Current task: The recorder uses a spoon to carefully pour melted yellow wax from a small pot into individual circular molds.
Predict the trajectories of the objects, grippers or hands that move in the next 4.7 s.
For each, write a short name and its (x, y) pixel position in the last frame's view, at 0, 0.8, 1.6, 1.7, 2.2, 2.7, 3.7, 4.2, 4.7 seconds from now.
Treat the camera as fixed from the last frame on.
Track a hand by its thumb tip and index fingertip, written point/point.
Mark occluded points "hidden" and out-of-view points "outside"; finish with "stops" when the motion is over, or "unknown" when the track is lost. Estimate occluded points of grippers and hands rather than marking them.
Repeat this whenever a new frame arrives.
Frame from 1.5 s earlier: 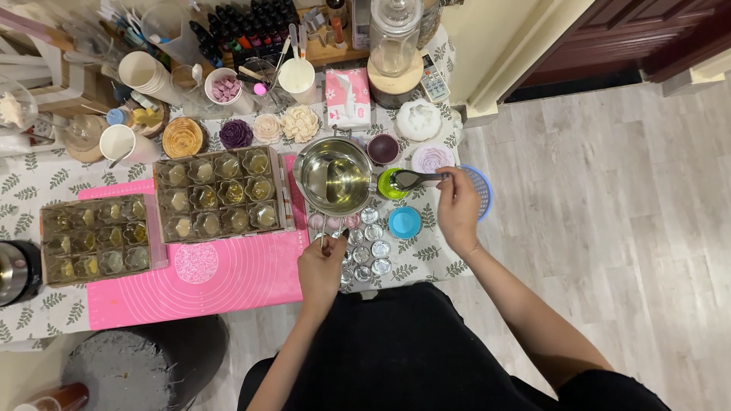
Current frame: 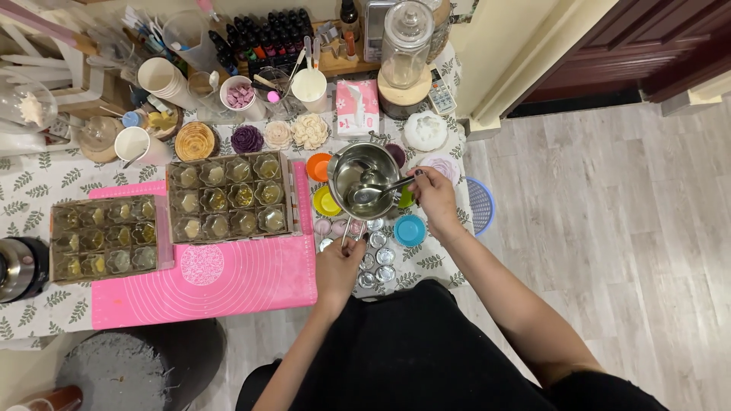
small steel pot: (364, 182) (348, 181) (344, 185) (342, 185) (357, 205) (371, 220) (346, 211) stops
metal spoon: (385, 188) (434, 187) (419, 194) (424, 191) (401, 200) (395, 213) (406, 232) (413, 238) (396, 244)
left hand: (362, 243)/(355, 257) (352, 239)/(348, 252) (347, 245)/(342, 260) (346, 245)/(341, 263) (344, 266)/(340, 276) (344, 277)/(332, 287) (325, 268)/(315, 282) stops
right hand: (418, 174)/(408, 174) (472, 183)/(462, 180) (439, 212)/(430, 200) (449, 203)/(441, 192) (444, 199)/(433, 193) (423, 209)/(416, 203) (450, 236)/(439, 232) (447, 245)/(439, 238) (413, 270)/(406, 255)

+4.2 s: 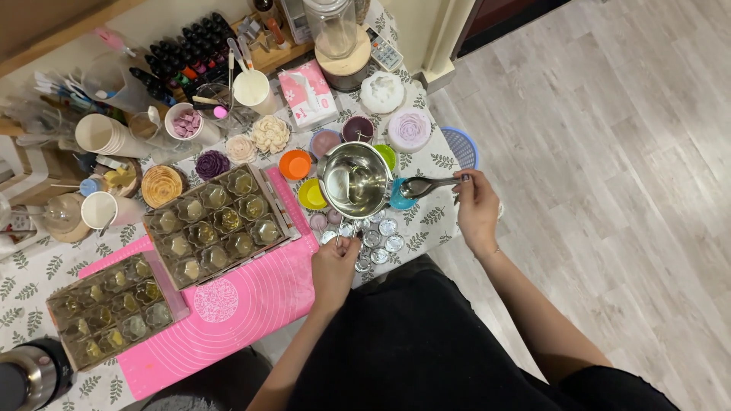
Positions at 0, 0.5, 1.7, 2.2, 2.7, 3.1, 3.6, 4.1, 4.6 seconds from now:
small steel pot: (355, 180) (354, 179) (369, 178) (360, 178) (361, 180) (357, 180) (363, 181) (374, 180) (367, 181)
metal spoon: (431, 184) (417, 192) (390, 183) (421, 175) (426, 181) (421, 186) (386, 158) (400, 174) (406, 178)
right hand: (466, 179)/(456, 176) (442, 211)/(431, 199) (420, 165)/(409, 168) (460, 161)/(449, 161) (451, 186)/(443, 178) (444, 200)/(436, 189) (412, 160)/(402, 151) (423, 155)/(413, 158) (444, 161)/(433, 163)

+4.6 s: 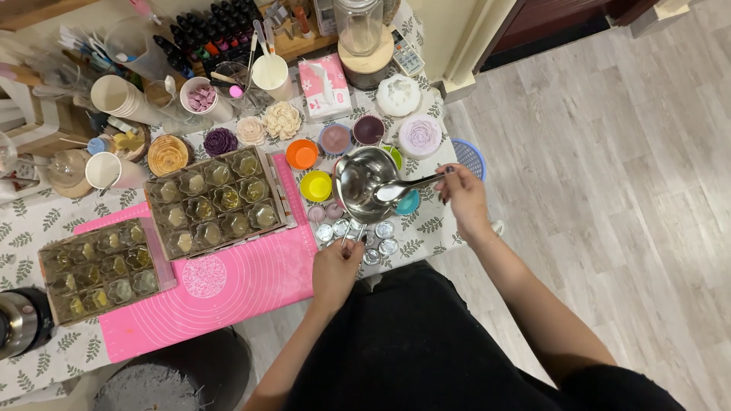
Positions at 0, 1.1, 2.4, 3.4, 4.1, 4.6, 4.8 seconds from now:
small steel pot: (368, 184) (362, 185) (364, 182) (366, 180) (394, 186) (402, 189) (404, 190)
metal spoon: (408, 185) (432, 187) (421, 179) (417, 175) (430, 182) (440, 196) (440, 197)
right hand: (448, 172)/(437, 172) (462, 196)/(456, 186) (466, 171)/(455, 172) (451, 183)/(442, 173) (449, 197)/(441, 185) (462, 212)/(454, 199) (462, 215)/(454, 202)

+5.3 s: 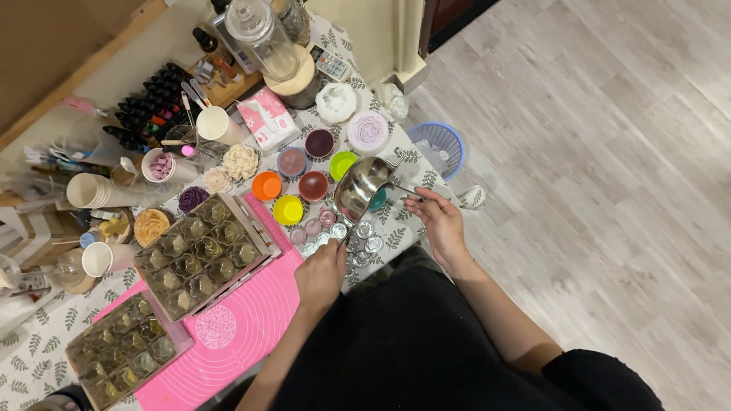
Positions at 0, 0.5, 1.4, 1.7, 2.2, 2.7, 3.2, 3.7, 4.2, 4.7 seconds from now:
small steel pot: (362, 188) (362, 185) (358, 189) (353, 190) (352, 195) (346, 195) (335, 195) (329, 197) stops
metal spoon: (402, 190) (400, 187) (391, 184) (382, 188) (384, 198) (382, 204) (385, 196) stops
left hand: (344, 247)/(336, 249) (342, 245)/(335, 246) (342, 249)/(333, 253) (339, 250)/(331, 257) (338, 254)/(330, 260) stops
right hand: (424, 202)/(416, 191) (424, 200)/(415, 190) (413, 197)/(406, 185) (406, 200)/(399, 191) (421, 211)/(407, 199) (416, 221)/(406, 207) (422, 219)/(415, 204) stops

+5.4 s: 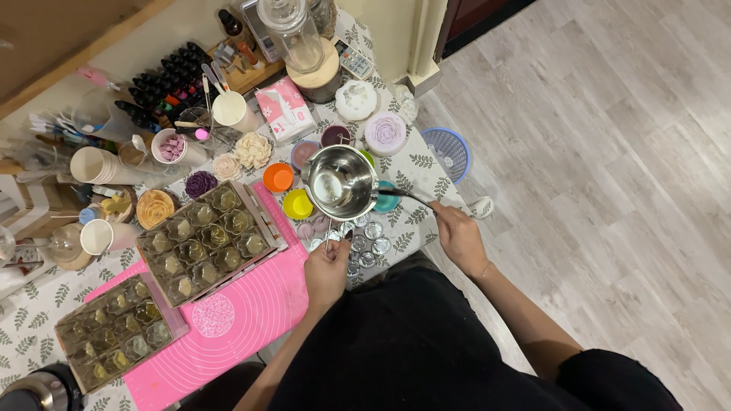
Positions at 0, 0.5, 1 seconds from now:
right hand: (441, 219)/(433, 203) (447, 213)/(437, 195) (448, 196)/(436, 183)

